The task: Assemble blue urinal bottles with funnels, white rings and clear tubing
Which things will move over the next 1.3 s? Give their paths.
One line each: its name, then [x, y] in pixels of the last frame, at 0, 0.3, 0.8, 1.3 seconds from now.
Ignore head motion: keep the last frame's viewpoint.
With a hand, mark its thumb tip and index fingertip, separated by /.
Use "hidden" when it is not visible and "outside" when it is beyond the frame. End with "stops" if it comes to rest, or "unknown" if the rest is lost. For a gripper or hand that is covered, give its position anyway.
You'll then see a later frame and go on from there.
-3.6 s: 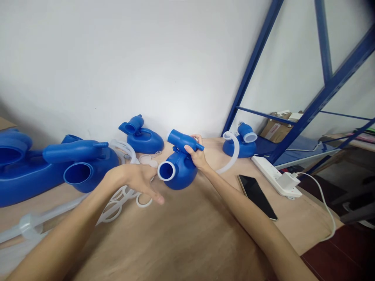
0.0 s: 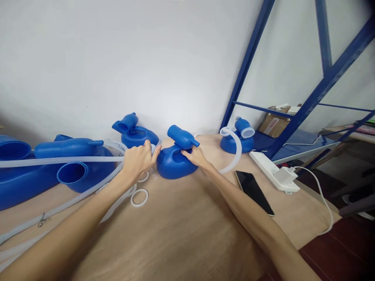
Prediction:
clear corrugated tube with cap: [64, 160] [61, 156] [51, 149] [58, 143]
left hand: [159, 146]/[146, 149] [161, 143]/[147, 154] [164, 151]/[153, 141] [165, 150]/[160, 152]

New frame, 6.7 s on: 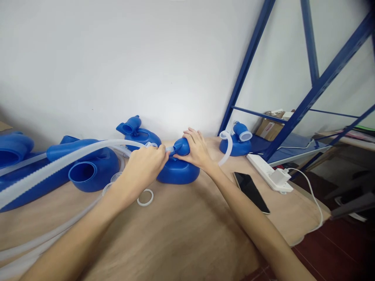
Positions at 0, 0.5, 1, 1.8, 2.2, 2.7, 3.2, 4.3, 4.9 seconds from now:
clear corrugated tube with cap: [62, 163] [68, 173] [68, 148] [64, 149] [64, 160] [66, 154] [70, 160] [72, 161] [75, 159]
left hand: [169, 152]/[160, 156] [171, 153]/[165, 155] [176, 146]/[171, 158] [172, 135]/[164, 145] [162, 158]/[148, 163] [164, 144]/[161, 150] [174, 141]/[167, 148] [172, 142]/[166, 152] [171, 144]/[163, 154]

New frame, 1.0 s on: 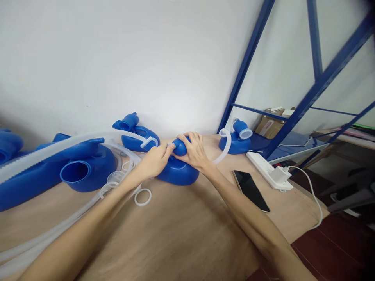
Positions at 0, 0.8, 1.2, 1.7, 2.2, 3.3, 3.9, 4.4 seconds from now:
clear corrugated tube with cap: [59, 147] [52, 148] [53, 160] [56, 153] [60, 159] [63, 160] [66, 158] [66, 157]
left hand: [175, 144]/[170, 156] [171, 132]/[163, 143] [161, 157]/[146, 162] [163, 142]/[159, 148] [173, 139]/[166, 146] [171, 140]/[164, 150] [170, 142]/[161, 153] [166, 150]/[159, 153]

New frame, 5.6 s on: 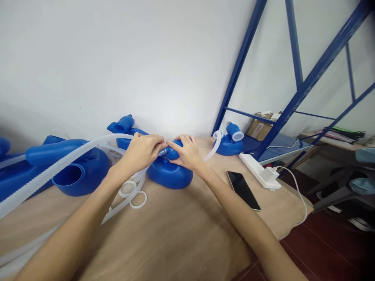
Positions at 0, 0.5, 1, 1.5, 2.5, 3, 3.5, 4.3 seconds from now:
blue urinal bottle with funnel: [170, 173] [170, 172] [169, 172] [170, 172] [180, 150] [187, 135] [237, 109] [209, 149]
clear corrugated tube with cap: [59, 165] [62, 162] [58, 166] [53, 162] [168, 114] [171, 108] [263, 43] [192, 157]
left hand: [165, 143]/[160, 150] [163, 144]/[158, 152] [166, 143]/[159, 151] [168, 140]/[162, 151] [153, 136]/[151, 121] [169, 131]/[156, 109] [212, 114]/[211, 75] [183, 151]/[183, 146]

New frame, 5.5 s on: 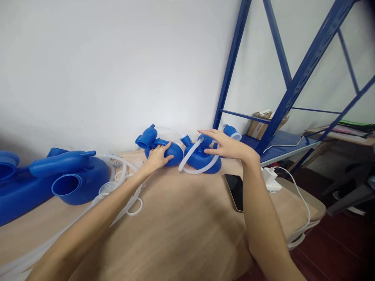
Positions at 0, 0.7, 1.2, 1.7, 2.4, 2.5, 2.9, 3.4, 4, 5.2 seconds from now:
blue urinal bottle with funnel: [164, 153] [166, 184] [151, 190] [158, 195] [162, 199] stops
white plastic ring: [129, 179] [129, 179] [129, 179] [128, 180] [145, 170] [144, 173] [139, 182] [141, 178] [123, 158] [145, 160]
left hand: [173, 156]/[171, 142] [162, 186]/[173, 176] [139, 173]/[147, 167] [129, 186]/[132, 178] [142, 167]/[144, 157] [144, 163]/[146, 154] [138, 172]/[140, 166] [137, 184]/[136, 182] [132, 165]/[133, 150] [156, 159]/[152, 147]
right hand: [204, 151]/[196, 131] [162, 166]/[167, 135] [161, 160]/[160, 146] [163, 156]/[161, 149] [162, 156]/[160, 150] [162, 156]/[160, 150] [161, 156]/[160, 150] [161, 156]/[160, 150] [161, 156]/[161, 150] [159, 170]/[158, 149]

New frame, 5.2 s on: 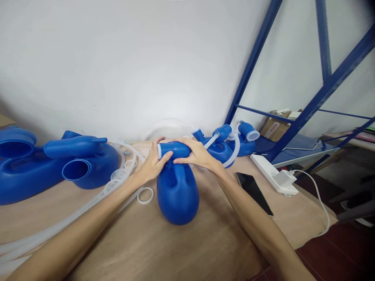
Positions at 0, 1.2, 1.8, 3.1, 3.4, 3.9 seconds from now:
blue urinal bottle with funnel: [178, 192] [186, 188] [185, 185] [185, 182] [185, 179] [191, 181]
white plastic ring: [159, 151] [162, 161] [168, 168] [160, 164] [159, 148] [164, 137]
left hand: [170, 151]/[165, 138] [140, 163]/[137, 162] [161, 146]/[164, 146] [159, 145]/[163, 141] [146, 145]/[147, 145] [152, 166]/[152, 159]
right hand: [173, 162]/[172, 141] [184, 170]/[168, 145] [181, 170]/[168, 150] [173, 175]/[166, 147] [173, 165]/[171, 141] [176, 153]/[180, 140]

